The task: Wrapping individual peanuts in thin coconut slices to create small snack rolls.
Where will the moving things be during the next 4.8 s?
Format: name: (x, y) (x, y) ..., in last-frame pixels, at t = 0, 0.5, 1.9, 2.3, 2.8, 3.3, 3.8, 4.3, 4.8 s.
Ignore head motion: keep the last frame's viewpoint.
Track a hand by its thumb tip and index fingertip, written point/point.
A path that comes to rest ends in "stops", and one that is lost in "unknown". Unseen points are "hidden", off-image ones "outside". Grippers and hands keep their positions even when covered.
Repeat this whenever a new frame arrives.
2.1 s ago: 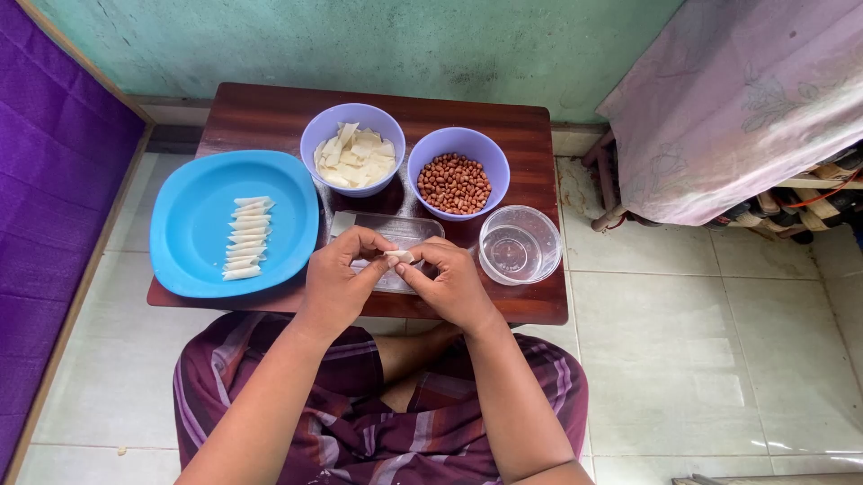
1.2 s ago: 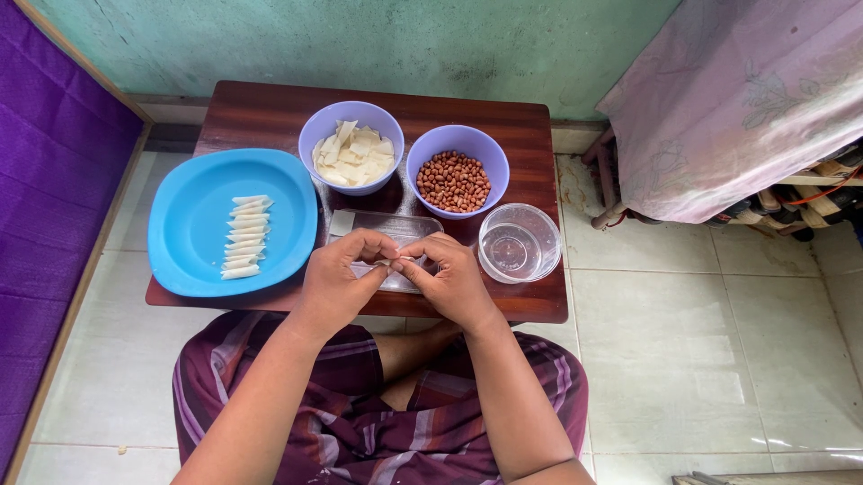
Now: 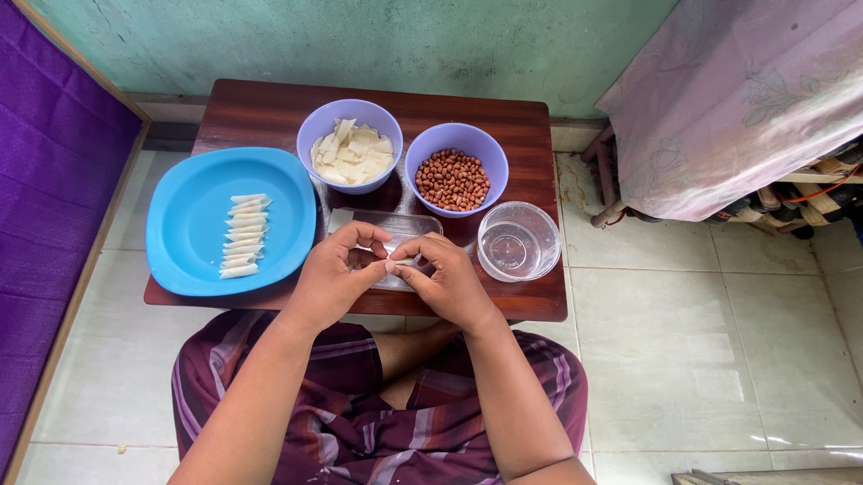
right hand: (392, 271)/(394, 263) (394, 271)/(393, 257) (393, 271)/(397, 261) (393, 269)/(396, 255) (395, 267)/(395, 259) (403, 267)/(404, 258) (404, 268)/(405, 260) (402, 271)/(403, 262) (404, 270)/(405, 237)

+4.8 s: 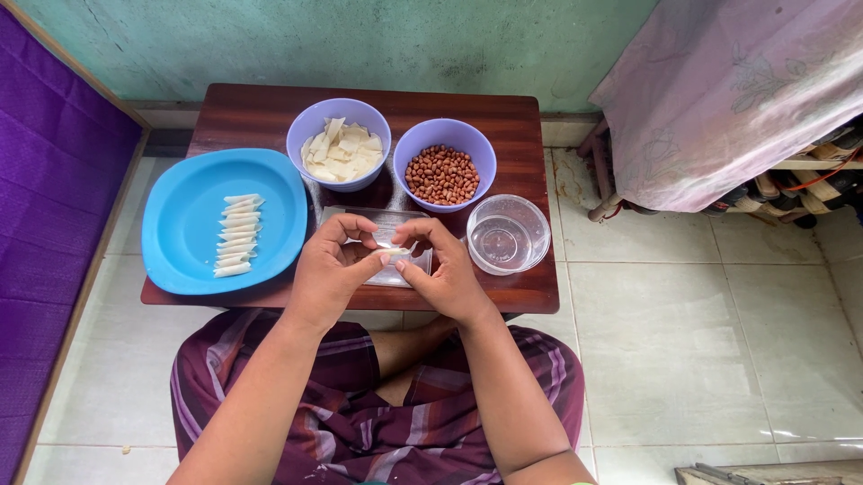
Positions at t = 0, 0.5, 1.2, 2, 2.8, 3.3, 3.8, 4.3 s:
white coconut slice roll: (392, 252) (376, 246) (375, 247) (375, 248) (378, 251) (376, 259) (379, 259) (385, 257)
left hand: (389, 260)/(373, 229) (374, 255)/(354, 224) (373, 255)/(346, 209) (374, 257)/(351, 211) (380, 263)/(365, 219) (382, 270)/(371, 226) (380, 268)/(368, 223) (386, 268)/(364, 212)
right hand: (395, 263)/(395, 231) (397, 264)/(407, 280) (404, 259)/(413, 200) (415, 245)/(394, 257) (387, 262)/(392, 240) (381, 260)/(383, 258) stops

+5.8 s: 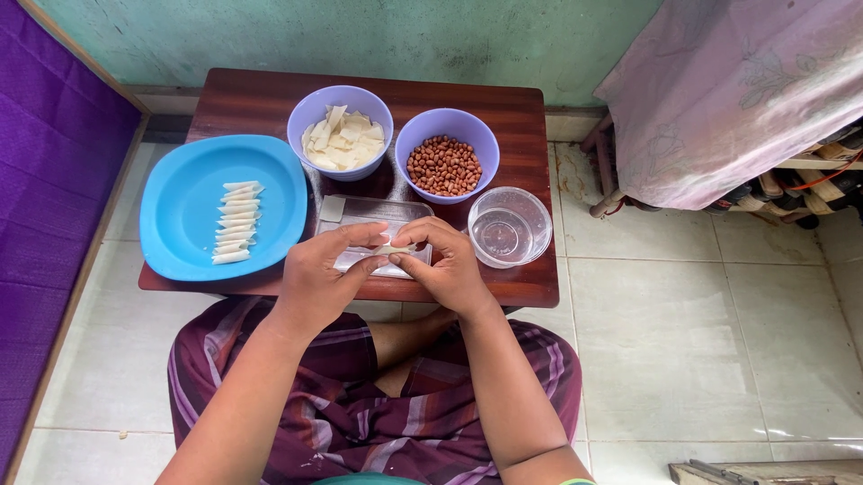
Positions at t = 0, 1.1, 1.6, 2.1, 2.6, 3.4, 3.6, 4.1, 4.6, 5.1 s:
left hand: (382, 260)/(387, 226) (395, 262)/(384, 217) (391, 261)/(386, 223) (389, 260)/(383, 227) (386, 260)/(376, 234) (381, 254)/(365, 233) (382, 255)/(365, 234) (387, 259)/(374, 241) stops

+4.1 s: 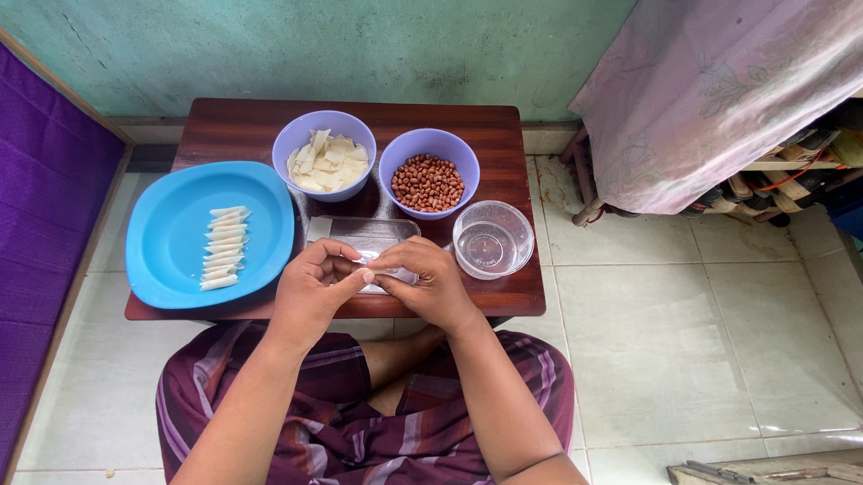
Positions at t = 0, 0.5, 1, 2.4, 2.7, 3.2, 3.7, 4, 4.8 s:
white coconut slice roll: (368, 269) (372, 271) (372, 272) (375, 285) (358, 290) (331, 312) (308, 311) (295, 316) (249, 316)
left hand: (371, 277)/(357, 260) (371, 279)/(363, 258) (373, 279)/(363, 257) (374, 289)/(362, 272) (358, 297)/(347, 279) (331, 323)/(331, 305) (301, 322)/(306, 304) (293, 325)/(294, 311) (250, 326)/(249, 316)
right hand: (369, 276)/(370, 267) (372, 277)/(373, 271) (375, 277)/(375, 271) (376, 289)/(378, 285) (360, 294)/(360, 292) (333, 317)/(330, 311) (310, 318)/(305, 307) (299, 320)/(298, 311) (247, 319)/(253, 315)

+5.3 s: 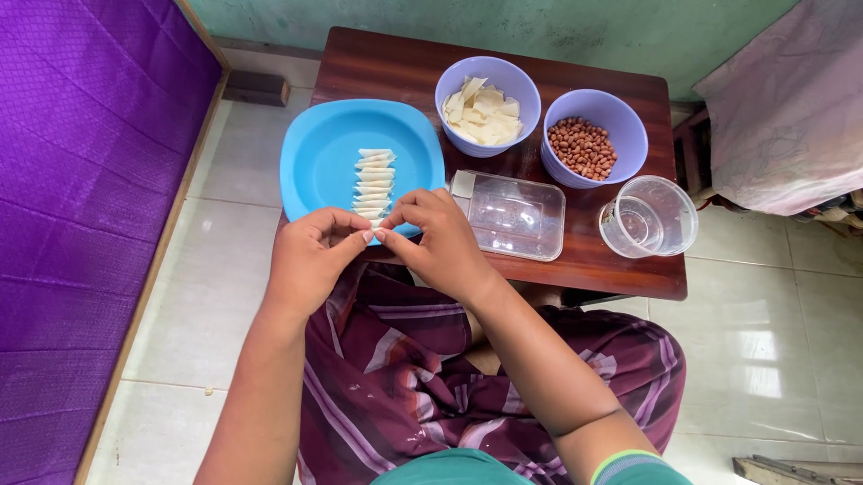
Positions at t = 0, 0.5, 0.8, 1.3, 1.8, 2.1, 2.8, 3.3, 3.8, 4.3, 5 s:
white coconut slice roll: (375, 229) (364, 217) (360, 219) (361, 218) (369, 218) (372, 223) (375, 230) stops
left hand: (367, 238)/(368, 227) (350, 223)/(360, 216) (343, 227)/(352, 223) (344, 222)/(350, 220) (347, 224)/(352, 221) (351, 231)/(356, 225) (367, 230)/(365, 211) (390, 242)/(385, 214) (384, 249)/(377, 217) (379, 250)/(374, 214) (433, 282)/(429, 243)
right hand: (381, 232)/(385, 232) (370, 218)/(374, 221) (368, 218)/(375, 224) (368, 219)/(377, 221) (383, 219)/(388, 218) (396, 225)/(393, 219) (408, 237)/(406, 211) (404, 250)/(404, 220) (392, 237)/(392, 214) (400, 240)/(402, 214) (453, 245)/(460, 222)

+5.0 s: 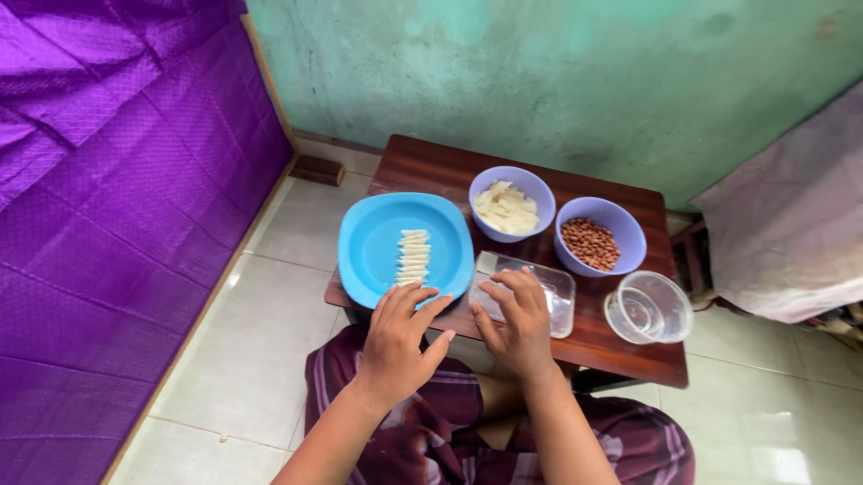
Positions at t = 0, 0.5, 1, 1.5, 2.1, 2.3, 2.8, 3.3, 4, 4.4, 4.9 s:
left hand: (452, 332)/(453, 297) (540, 336)/(536, 279) (535, 316)/(522, 268) (534, 315)/(522, 269) (530, 318)/(522, 275) (532, 318)/(525, 280) (530, 302)/(534, 298) (482, 203)/(474, 206) (492, 199)/(474, 196) (483, 198)/(501, 186) (479, 233)/(490, 209)
right hand: (471, 302)/(479, 284) (515, 311)/(532, 283) (515, 305)/(531, 271) (513, 309)/(528, 272) (512, 309)/(531, 269) (514, 309)/(531, 272) (532, 245)/(532, 217) (504, 201)/(496, 200) (509, 196)/(501, 191) (509, 194)/(505, 167) (510, 197)/(507, 198)

